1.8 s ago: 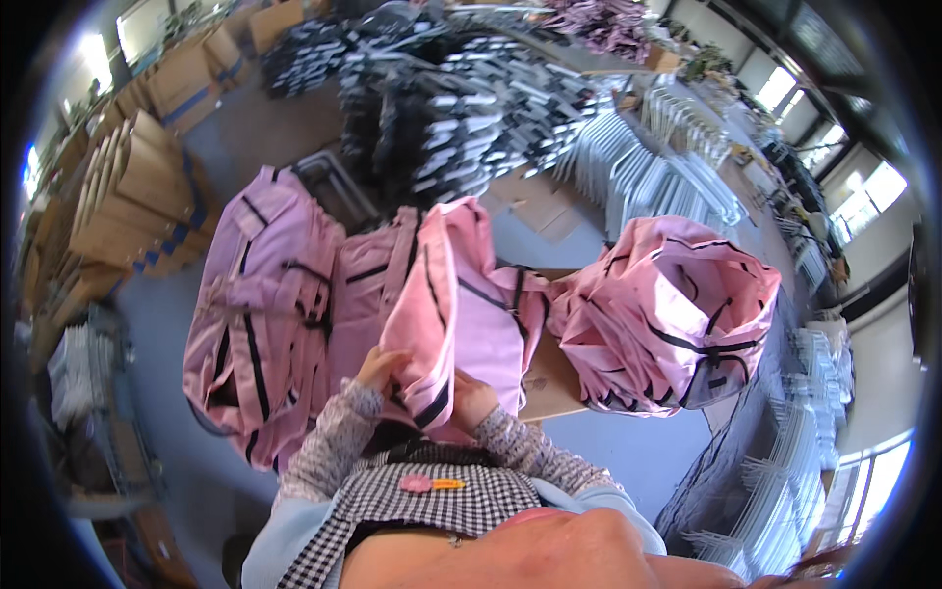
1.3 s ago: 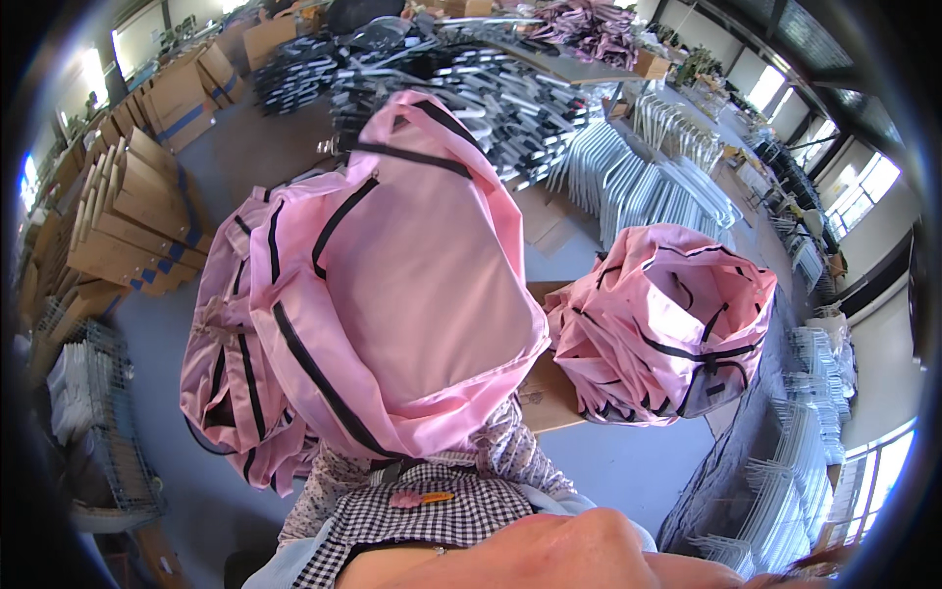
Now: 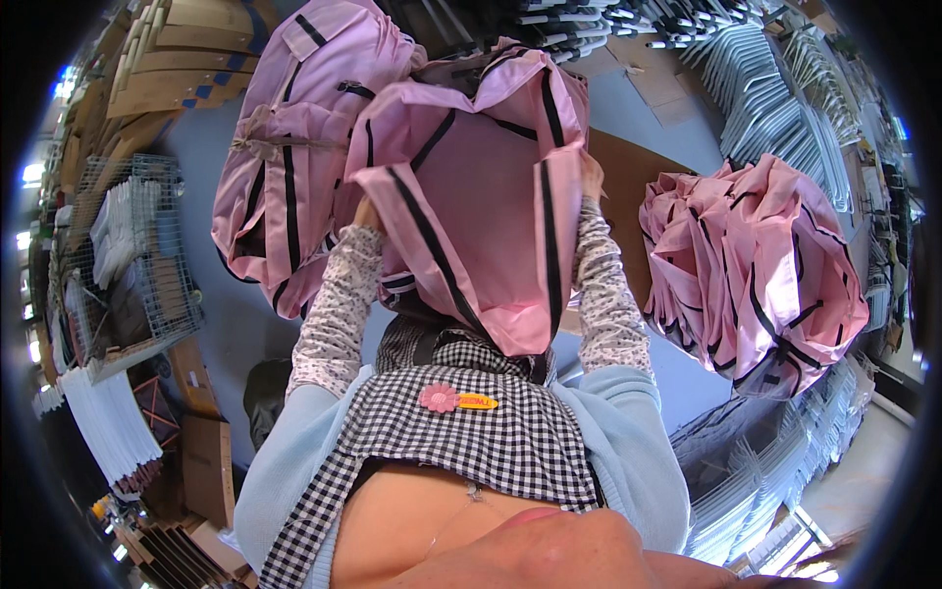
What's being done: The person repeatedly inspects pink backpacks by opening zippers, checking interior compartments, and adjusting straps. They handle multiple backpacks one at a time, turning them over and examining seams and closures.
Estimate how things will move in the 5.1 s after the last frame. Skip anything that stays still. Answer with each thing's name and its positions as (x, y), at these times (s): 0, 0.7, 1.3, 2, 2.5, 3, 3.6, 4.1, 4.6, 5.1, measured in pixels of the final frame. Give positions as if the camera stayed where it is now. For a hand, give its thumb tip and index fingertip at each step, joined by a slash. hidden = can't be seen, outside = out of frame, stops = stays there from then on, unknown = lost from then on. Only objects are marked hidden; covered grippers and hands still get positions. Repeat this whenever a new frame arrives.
pink fabric bag with black trim: (474, 199) (483, 195) (499, 226) (489, 214) (463, 204) (484, 198) (795, 265) (765, 268) stops
pink fabric bag with black trim: hidden hidden hidden hidden hidden hidden (581, 259) (581, 259) (492, 222) (426, 188)
left hand: (375, 193)/(377, 179) (434, 167)/(439, 165) (286, 161)/(286, 147) (327, 172)/(326, 154) (272, 217)/(264, 216) (402, 290)/(405, 278) (760, 356)/(750, 349) (682, 346)/(671, 351) (442, 255)/(433, 247) (455, 267)/(426, 225)
right hand: (565, 159)/(566, 153) (487, 172)/(508, 175) (713, 259)/(713, 247) (663, 240)/(676, 233) (653, 252)/(649, 256) (550, 294)/(552, 295) (842, 365)/(838, 369) (820, 352)/(819, 349) (655, 300)/(654, 285) (453, 221)/(465, 201)

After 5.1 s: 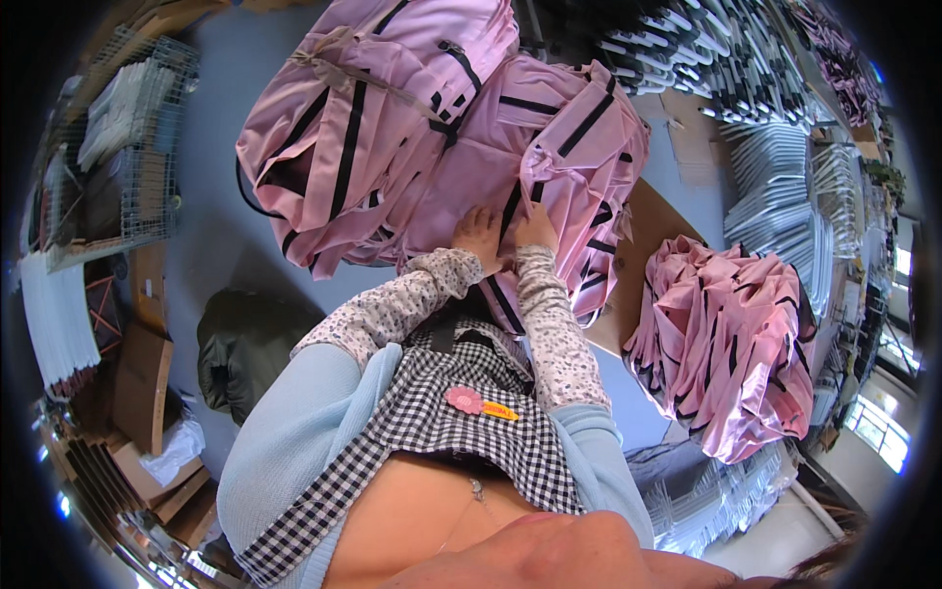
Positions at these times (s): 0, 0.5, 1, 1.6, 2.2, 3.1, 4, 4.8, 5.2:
pink fabric bag with black trim: (537, 184) (574, 209) (588, 224) (582, 230) (558, 219) (561, 234) (562, 237) (564, 230) (566, 227)
left hand: (508, 258)/(498, 209) (529, 211)/(526, 174) (466, 123)/(454, 107) (500, 201)/(517, 187) (466, 236)/(476, 219) (503, 253)/(504, 252) (509, 263)/(508, 261) (536, 182)/(536, 166) (550, 139)/(561, 126)
right hand: (522, 215)/(538, 202) (626, 266)/(619, 279) (628, 264)/(621, 274) (605, 258)/(626, 241) (533, 271)/(545, 256) (540, 258)/(542, 260) (530, 266)/(528, 263) (601, 177)/(606, 166) (608, 180)/(611, 170)

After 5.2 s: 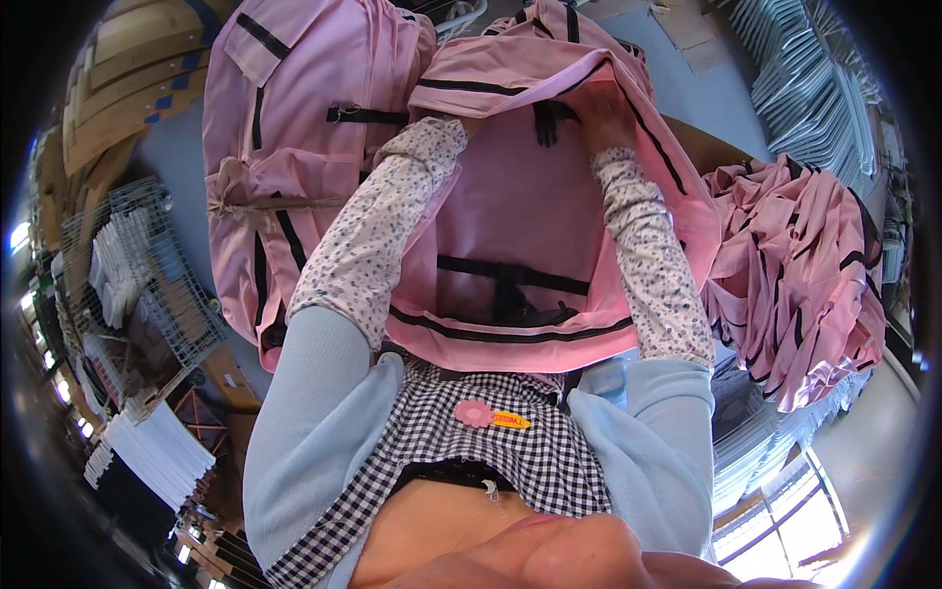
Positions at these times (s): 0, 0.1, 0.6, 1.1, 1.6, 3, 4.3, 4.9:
pink fabric bag with black trim: (537, 206) (537, 210) (541, 216) (542, 220) (533, 212) (552, 204) (680, 360) (667, 246)
left hand: (490, 97)/(496, 76) (492, 108)/(497, 86) (511, 139)/(521, 116) (526, 152)/(530, 132) (495, 298)/(505, 282) (532, 239)/(534, 242) (388, 443)/(323, 477) unknown
right hand: (579, 113)/(578, 99) (577, 124)/(578, 111) (554, 136)/(552, 122) (545, 137)/(553, 121) (516, 74)/(539, 62) (533, 196)/(535, 195) (791, 471)/(868, 443) (848, 194)/(856, 144)

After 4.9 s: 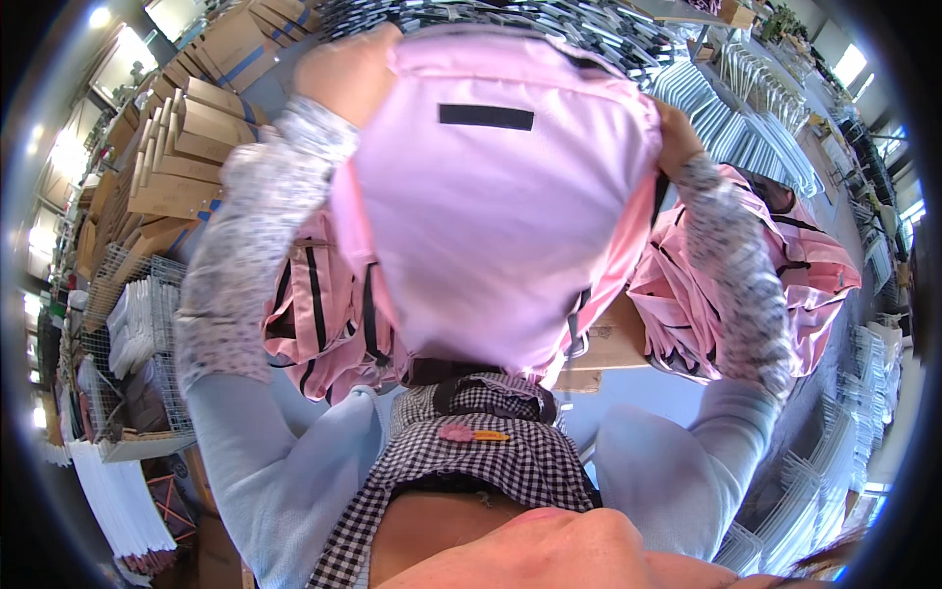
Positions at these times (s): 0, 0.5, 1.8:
pink fabric bag with black trim: (493, 199) (492, 240) (524, 271)
left hand: (386, 56)/(379, 43) (397, 154)/(416, 127) (473, 361)/(462, 354)
right hand: (630, 129)/(621, 101) (602, 184)/(596, 164) (520, 376)/(512, 347)

